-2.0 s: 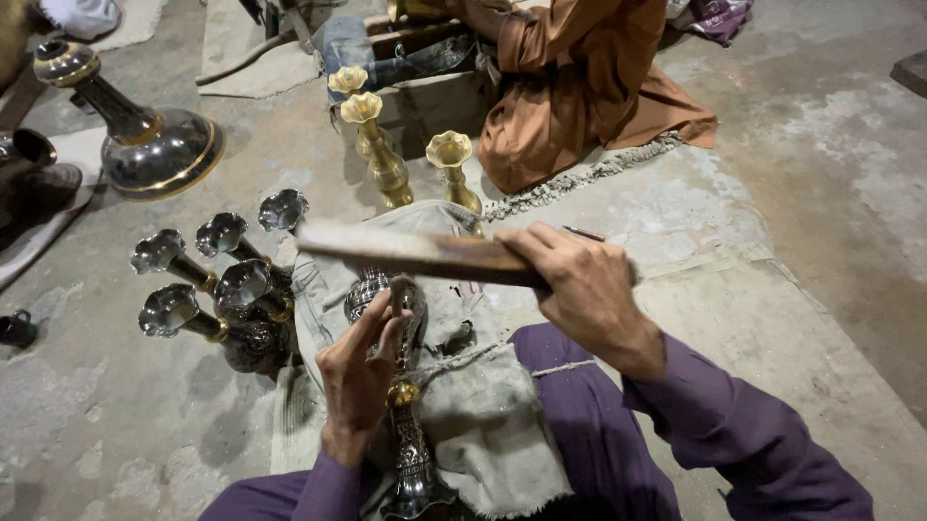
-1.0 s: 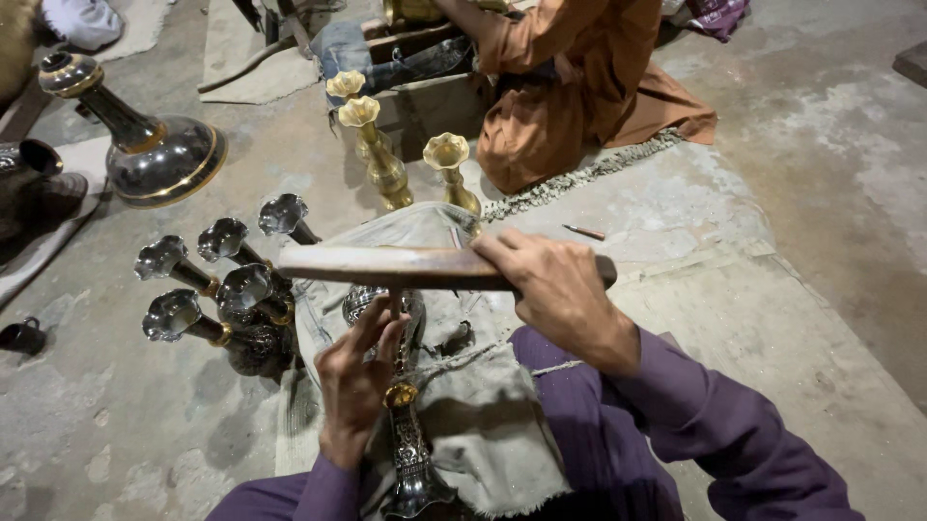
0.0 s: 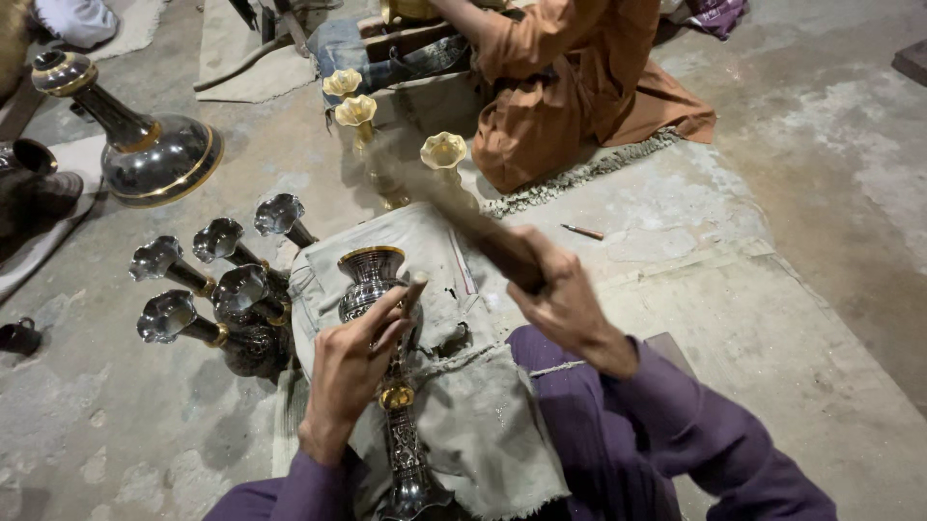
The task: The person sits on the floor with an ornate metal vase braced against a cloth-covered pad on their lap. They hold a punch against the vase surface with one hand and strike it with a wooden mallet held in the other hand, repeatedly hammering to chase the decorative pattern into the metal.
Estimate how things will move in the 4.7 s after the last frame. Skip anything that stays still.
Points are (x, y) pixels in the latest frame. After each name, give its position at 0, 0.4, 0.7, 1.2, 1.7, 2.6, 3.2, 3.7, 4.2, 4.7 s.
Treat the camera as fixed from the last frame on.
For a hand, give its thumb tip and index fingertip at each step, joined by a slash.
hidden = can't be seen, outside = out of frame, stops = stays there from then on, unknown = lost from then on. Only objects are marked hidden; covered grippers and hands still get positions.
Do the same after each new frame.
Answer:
flat wooden mallet stick: (478, 234) (469, 266) (579, 262) (453, 251) (398, 333) (485, 276) (463, 267) (432, 266) (412, 264) (393, 262)
small metal punch: (410, 297) (429, 293) (366, 300) (367, 322) hidden hidden (368, 314) stops
left hand: (408, 323)/(409, 289) (414, 317)/(421, 287) (380, 319)/(359, 284) (382, 330)/(363, 316) (375, 336)/(366, 324) (382, 329)/(364, 316) (384, 321)/(363, 303) stops
right hand: (512, 278)/(497, 248) (534, 312)/(508, 279) (503, 347)/(512, 327) (502, 312)/(502, 256) (487, 285)/(447, 266) (531, 259)/(485, 239) (537, 259)/(501, 225) (511, 260)/(474, 226) (493, 259)/(463, 227) (480, 265)/(452, 229)

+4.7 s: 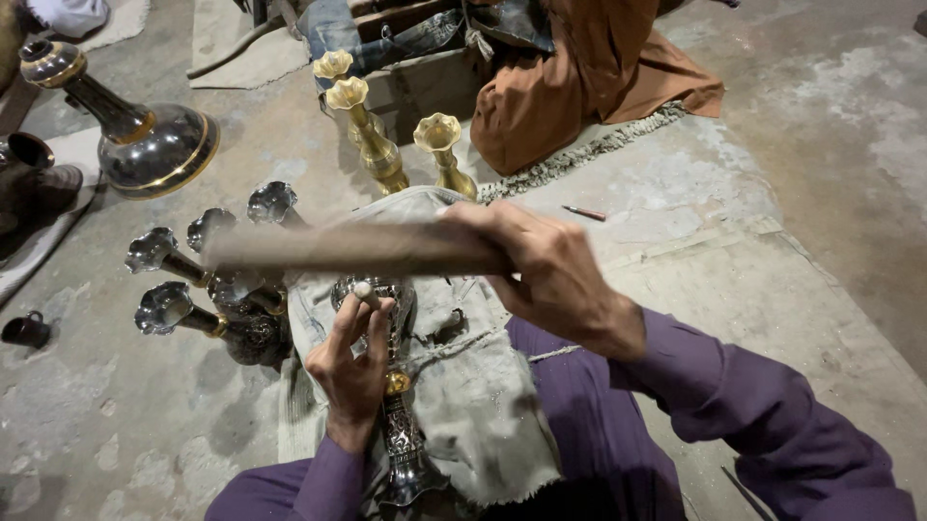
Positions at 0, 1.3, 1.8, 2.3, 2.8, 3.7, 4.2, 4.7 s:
flat wooden mallet stick: (384, 249) (437, 233) (497, 223) (532, 208) (590, 238) (460, 279) (426, 300) (434, 294)
small metal punch: (368, 297) (393, 283) (404, 289) (413, 280) (345, 301) hidden hidden hidden
left hand: (385, 309)/(361, 287) (397, 307)/(389, 274) (398, 308)/(398, 274) (405, 304)/(406, 269) (367, 304)/(341, 285) (384, 318)/(378, 300) (384, 314)/(362, 307) (382, 314)/(358, 305)
right hand: (474, 251)/(443, 214) (505, 237)/(485, 201) (532, 248)/(521, 208) (537, 264)/(528, 228) (512, 338)/(517, 303) (511, 249)/(451, 250) (514, 240)/(463, 222) (512, 238)/(464, 220)

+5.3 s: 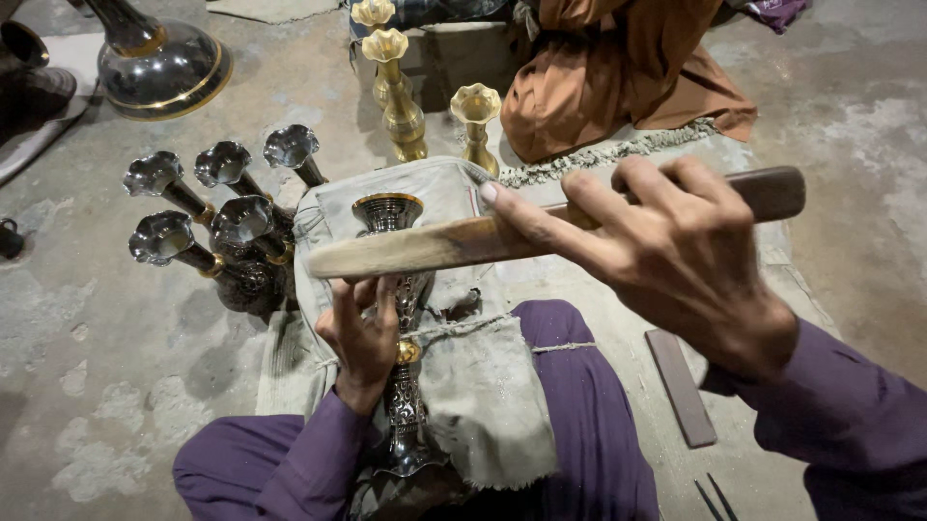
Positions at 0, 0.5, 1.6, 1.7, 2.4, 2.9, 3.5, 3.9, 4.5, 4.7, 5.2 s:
flat wooden mallet stick: (521, 234) (519, 234) (404, 229) (484, 235) (440, 245) (431, 231) (504, 223) (461, 221) (552, 204) (637, 228) (523, 225)
small metal punch: hidden hidden hidden hidden hidden hidden (405, 278) (405, 276) (306, 259) (312, 243) (361, 221)
left hand: (386, 285)/(360, 267) (387, 280)/(359, 258) (390, 277)/(367, 259) (390, 277)/(367, 260) (388, 286)/(360, 264) (394, 276)/(374, 254) (399, 277)/(390, 261) (400, 274)/(390, 258) (340, 256)/(296, 239) (344, 252)/(295, 229) (383, 244)/(342, 197)
right hand: (562, 217)/(509, 196) (559, 212)/(505, 184) (516, 222)/(477, 175) (529, 217)/(480, 186) (527, 225)/(496, 185) (529, 213)/(498, 177) (571, 206)/(549, 168) (558, 207)/(527, 176) (583, 260)/(574, 218) (533, 317)/(554, 286) (529, 310)/(536, 270)

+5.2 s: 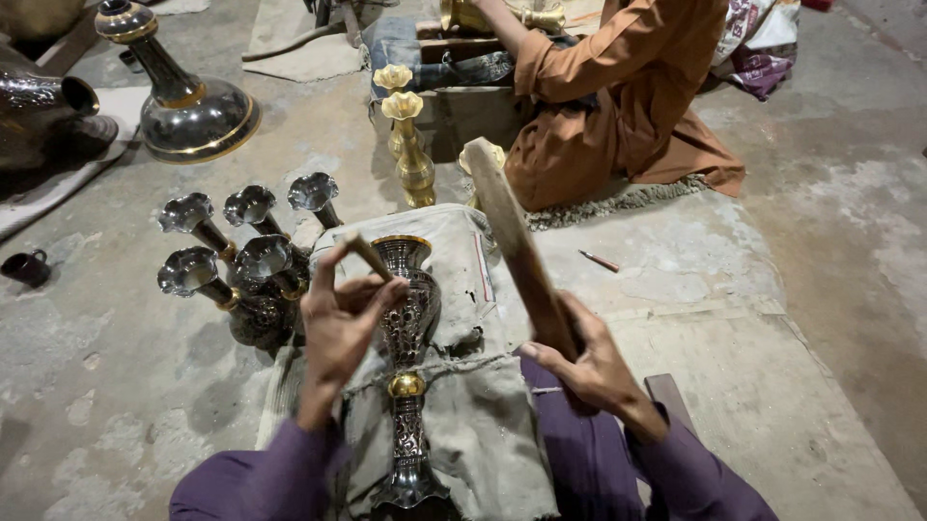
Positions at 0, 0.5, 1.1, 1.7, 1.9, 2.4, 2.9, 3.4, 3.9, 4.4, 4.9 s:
flat wooden mallet stick: (524, 268) (606, 308) (518, 303) (536, 303) (544, 300) (576, 308) (581, 312) (584, 322) (550, 335) (539, 333) (542, 330)
small metal punch: (372, 260) (439, 264) (456, 282) (455, 280) (455, 282) (458, 284) (458, 287) (460, 291) stops
left hand: (391, 282)/(357, 237) (427, 288)/(450, 238) (436, 301)/(465, 264) (437, 303)/(461, 262) (438, 304)/(465, 263) (438, 305)/(468, 266) (438, 307)/(466, 269) (437, 308)/(468, 275) stops
right hand: (529, 350)/(537, 311) (555, 356)/(570, 338) (543, 369)/(543, 323) (570, 346)/(571, 312) (569, 342)/(573, 309) (568, 350)/(575, 318) (561, 357)/(568, 329) (561, 362)/(566, 341) (560, 369)/(568, 337) (558, 373)/(566, 341) (563, 384)/(563, 344)

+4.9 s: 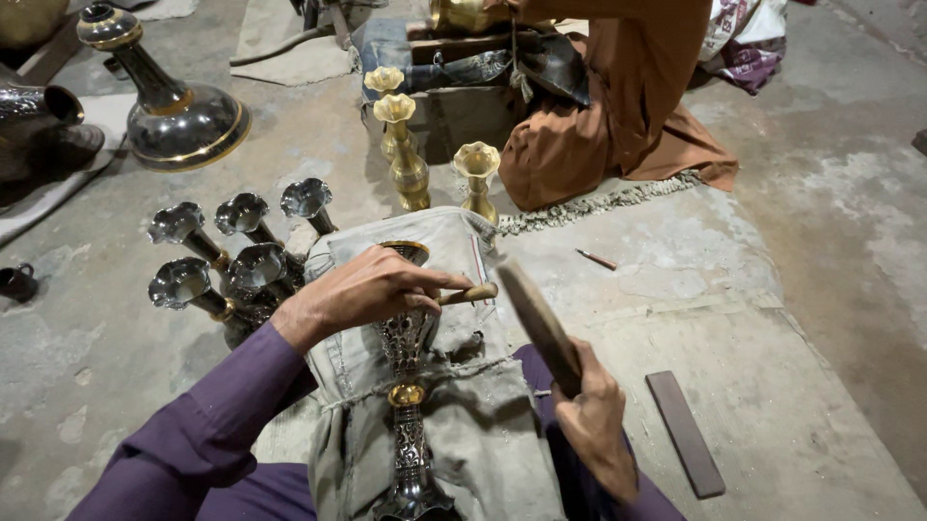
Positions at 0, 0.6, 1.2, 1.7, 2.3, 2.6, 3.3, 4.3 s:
flat wooden mallet stick: (542, 330) (557, 346) (524, 308) (578, 340) (535, 319) (593, 344) (513, 263) (469, 235)
small metal punch: (463, 295) (463, 297) (473, 304) (474, 311) (469, 298) (390, 269) (411, 285) (414, 279)
left hand: (439, 311)/(470, 281) (440, 312)/(469, 283) (443, 316)/(483, 289) (444, 320)/(482, 300) (439, 304)/(475, 281) (396, 300)/(394, 254) (415, 307)/(405, 269) (416, 303)/(405, 267)
right hand: (564, 383)/(563, 344) (557, 376)/(558, 346) (530, 370)/(543, 320) (540, 360)/(552, 341) (546, 374)/(546, 352) (543, 388)/(553, 382) (567, 303)/(542, 245) (548, 270)/(499, 204)

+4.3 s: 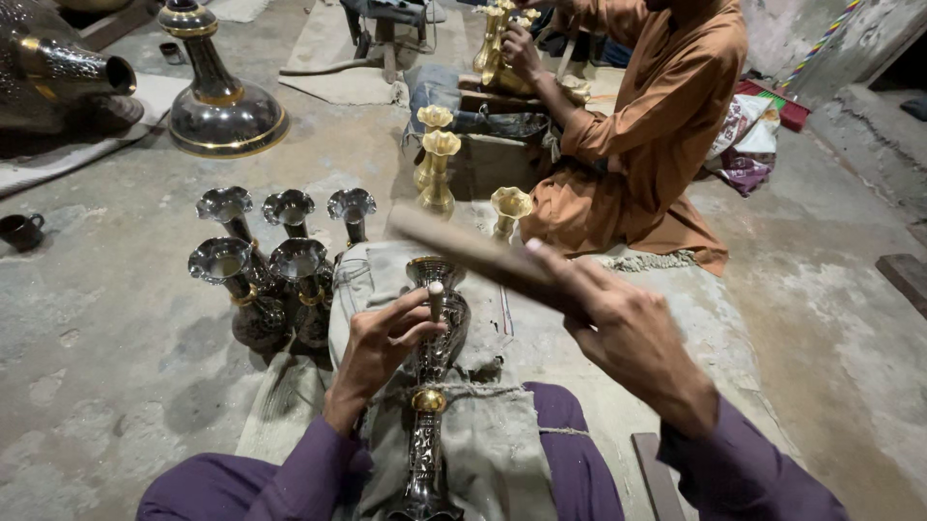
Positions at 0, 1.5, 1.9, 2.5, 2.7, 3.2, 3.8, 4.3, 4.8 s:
flat wooden mallet stick: (504, 268) (504, 273) (510, 265) (516, 268) (517, 266) (530, 290) (525, 284) (538, 282) (542, 275)
right hand: (568, 313)/(540, 245) (563, 314)/(545, 251) (562, 309)/(549, 246) (564, 312)/(546, 250) (564, 308)/(545, 256) (569, 305)/(534, 254) (575, 295)/(524, 252) (580, 308)/(541, 252) (572, 283)/(533, 237)

